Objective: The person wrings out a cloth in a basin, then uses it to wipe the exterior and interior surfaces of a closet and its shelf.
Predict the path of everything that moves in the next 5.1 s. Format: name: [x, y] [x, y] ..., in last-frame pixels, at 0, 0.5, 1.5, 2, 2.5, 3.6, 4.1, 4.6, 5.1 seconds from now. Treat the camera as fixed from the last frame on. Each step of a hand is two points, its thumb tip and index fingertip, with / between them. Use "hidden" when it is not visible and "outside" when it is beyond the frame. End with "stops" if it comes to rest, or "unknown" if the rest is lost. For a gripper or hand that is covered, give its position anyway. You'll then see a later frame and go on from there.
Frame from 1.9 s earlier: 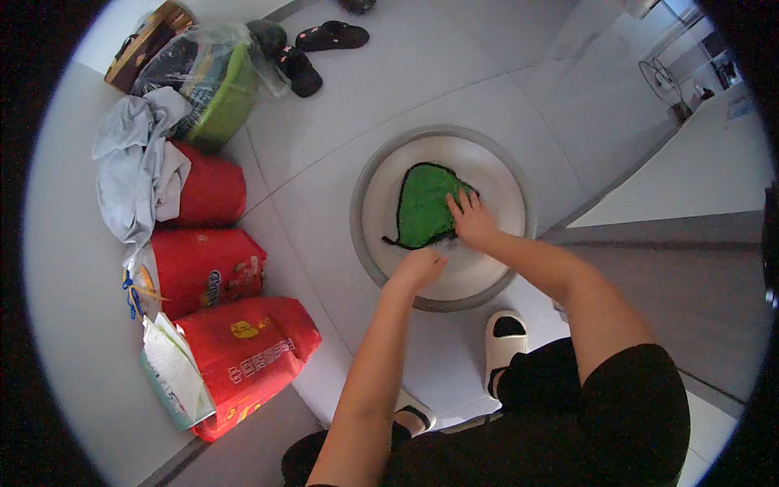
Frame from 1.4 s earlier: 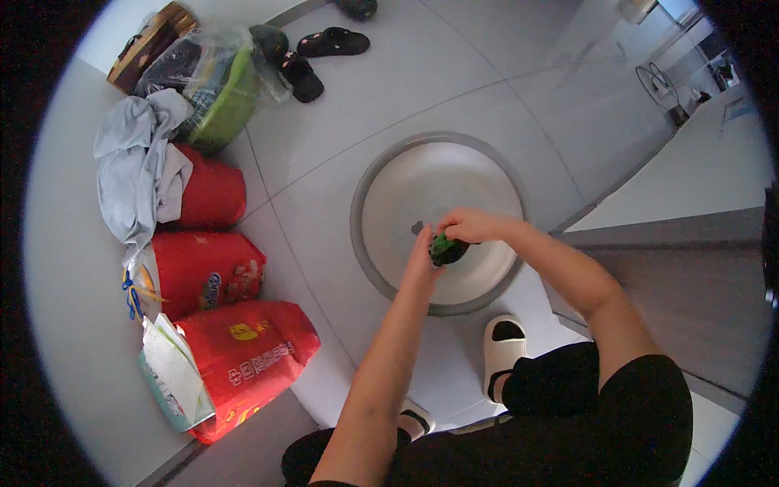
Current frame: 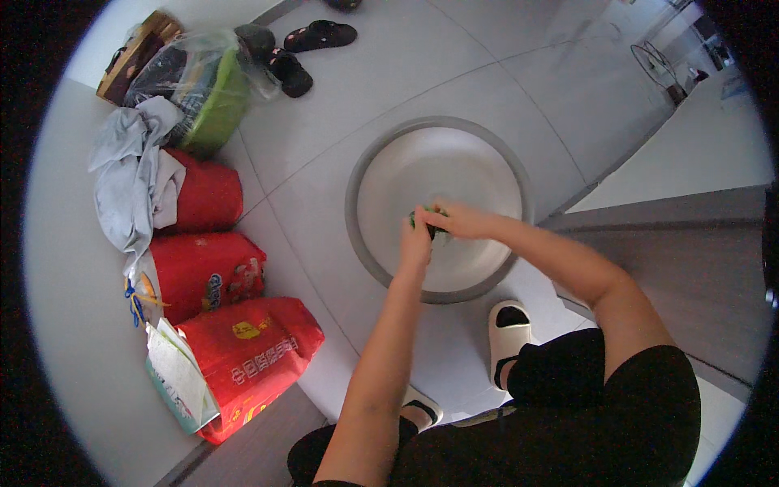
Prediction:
green and dark gray cleaning cloth: [433, 224] [450, 218] [429, 184] [428, 224] [422, 199] [423, 233] [420, 201] [414, 221] [420, 243]
left hand: [418, 209]/[429, 228] [432, 235]/[429, 240] [402, 191]/[397, 191] [386, 198]/[369, 182] [405, 206]/[395, 195] [411, 243]/[408, 218] [416, 197]/[406, 180] [412, 199]/[400, 195] [400, 196]/[406, 203]
right hand: [426, 219]/[440, 230] [467, 206]/[469, 202] [467, 171]/[468, 156] [449, 208]/[441, 184] [431, 234]/[414, 193] [433, 236]/[430, 237] [437, 219]/[412, 194] [416, 259]/[414, 248] [411, 262]/[414, 257]

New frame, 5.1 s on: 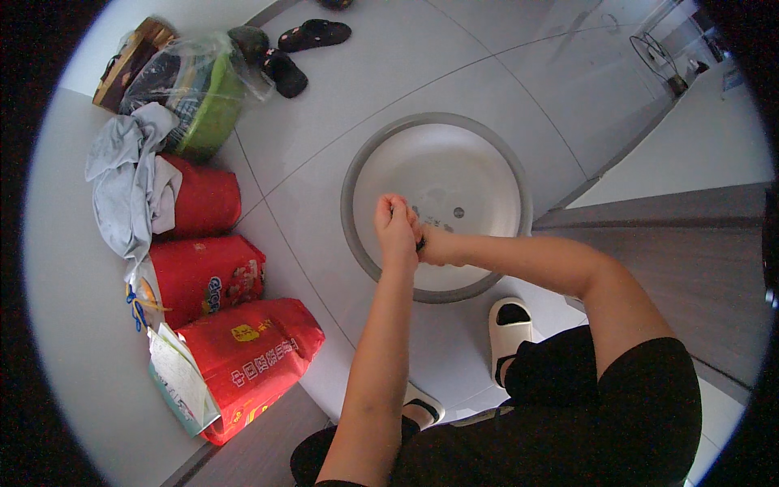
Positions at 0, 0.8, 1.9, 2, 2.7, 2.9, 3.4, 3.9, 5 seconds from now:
green and dark gray cleaning cloth: [417, 242] hidden [445, 144] [439, 147] [425, 199] [405, 236] hidden hidden hidden
left hand: [396, 195]/[402, 202] [438, 204]/[437, 218] [412, 184]/[410, 163] [397, 183]/[406, 165] [393, 181]/[431, 173] [364, 193]/[421, 197] unknown
right hand: [410, 261]/[413, 256] [408, 264]/[404, 249] [478, 162]/[474, 141] [473, 175]/[468, 149] [408, 207]/[405, 203] [396, 225]/[395, 239] unknown

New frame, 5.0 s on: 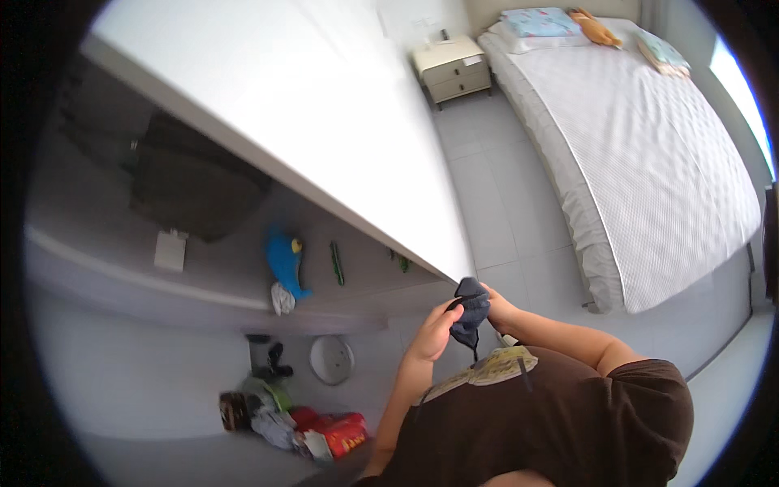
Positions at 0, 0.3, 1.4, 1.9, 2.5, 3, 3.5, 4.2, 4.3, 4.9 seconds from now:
green and dark gray cleaning cloth: [470, 310] [487, 294] [512, 112] [472, 83] [455, 97] [473, 117] [504, 100] [462, 108] [451, 108] [419, 114]
left hand: [461, 309]/[476, 301] [478, 294]/[492, 281] [503, 107]/[507, 109] [467, 75]/[470, 76] [454, 92]/[454, 98] [475, 113]/[472, 117] [505, 95]/[492, 101] [480, 121]/[475, 122] [476, 129]/[472, 130] [466, 151]/[466, 152]
right hand: [465, 300]/[459, 286] [489, 284]/[475, 284] [524, 104]/[506, 106] [477, 76]/[464, 83] [450, 96]/[448, 105] [466, 111]/[468, 122] [491, 95]/[493, 104] [458, 99]/[455, 109] [450, 99]/[446, 110] [416, 114]/[412, 112]

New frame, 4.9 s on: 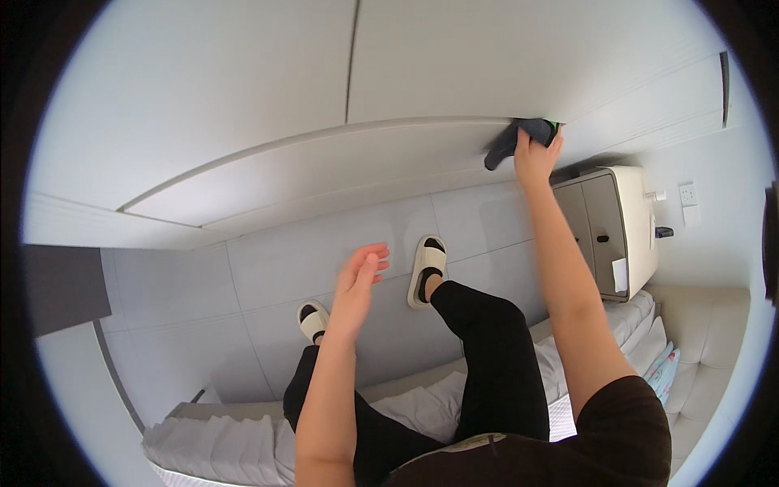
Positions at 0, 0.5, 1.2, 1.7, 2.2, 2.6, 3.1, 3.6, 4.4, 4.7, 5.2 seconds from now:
green and dark gray cleaning cloth: [521, 136] [506, 136] [357, 138] [190, 195] [157, 213] [169, 210] [285, 204] [482, 176] [526, 137] [534, 136] [459, 170]
left hand: [371, 251]/[385, 246] [357, 254]/[372, 247] [291, 250]/[317, 241] [243, 273]/[265, 255] [246, 271]/[264, 256] [254, 264]/[271, 250] [269, 252]/[285, 240] [281, 252]/[296, 244] [294, 249]/[309, 245] stops
right hand: [520, 128]/[528, 121] [503, 120]/[518, 111] [330, 156]/[352, 142] [177, 230]/[198, 179] [163, 241]/[165, 192] [180, 202]/[168, 190] [307, 215]/[295, 198] [502, 175]/[498, 170] [521, 133]/[548, 132] [544, 125]/[547, 132] [487, 156]/[466, 149]

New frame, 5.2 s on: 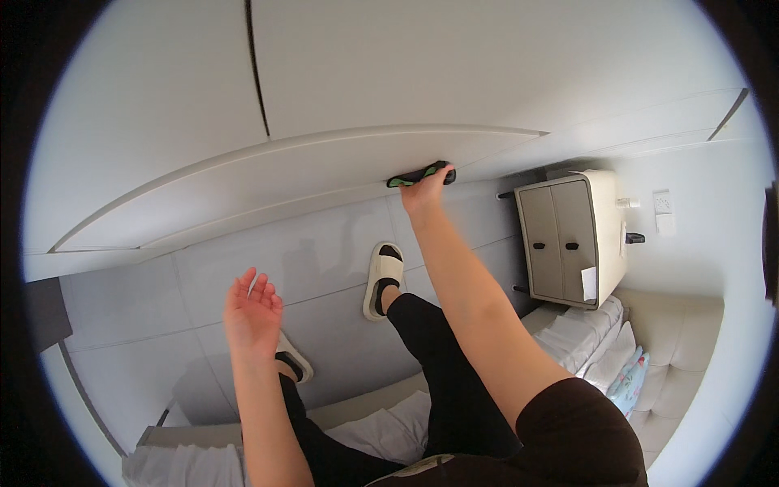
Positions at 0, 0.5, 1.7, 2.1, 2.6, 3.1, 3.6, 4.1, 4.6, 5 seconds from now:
green and dark gray cleaning cloth: [421, 175] [494, 136] [419, 141] [338, 188] [349, 158] [335, 194] [260, 156] [286, 196] [158, 192] [213, 213]
left hand: [236, 278]/[253, 270] [238, 278]/[256, 270] [234, 280]/[251, 270] [228, 283]/[243, 273] [224, 287]/[240, 275] [235, 280]/[252, 272] [234, 281]/[251, 271] [226, 280]/[242, 270] [203, 302]/[218, 291] [196, 307]/[212, 297]
right hand: [454, 161]/[429, 151] [498, 126]/[508, 138] [402, 122]/[442, 141] [369, 164]/[344, 155] [319, 167]/[369, 143] [354, 203]/[331, 201] [272, 178]/[240, 176] [299, 212]/[283, 212] [183, 211]/[150, 217] [231, 222]/[209, 223]

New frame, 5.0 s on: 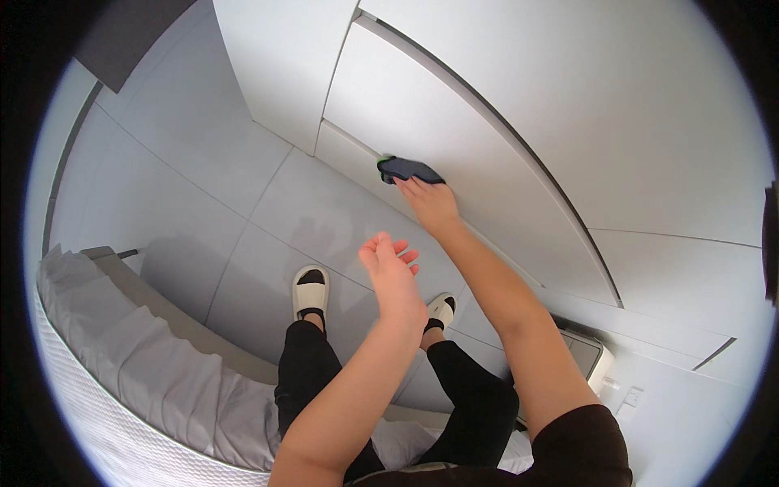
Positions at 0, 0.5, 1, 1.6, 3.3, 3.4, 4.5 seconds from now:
green and dark gray cleaning cloth: [409, 172] [373, 124] [379, 73] [378, 138] [413, 148] [414, 148] [389, 140]
left hand: [384, 234]/[387, 236] [371, 232]/[376, 234] [368, 233]/[375, 235] [360, 234]/[368, 238] [363, 231]/[370, 235] stops
right hand: [414, 192]/[398, 175] [382, 150]/[367, 131] [378, 110]/[360, 80] [385, 165]/[371, 145] [418, 176]/[401, 154] [415, 173]/[399, 152] [398, 163]/[381, 144]

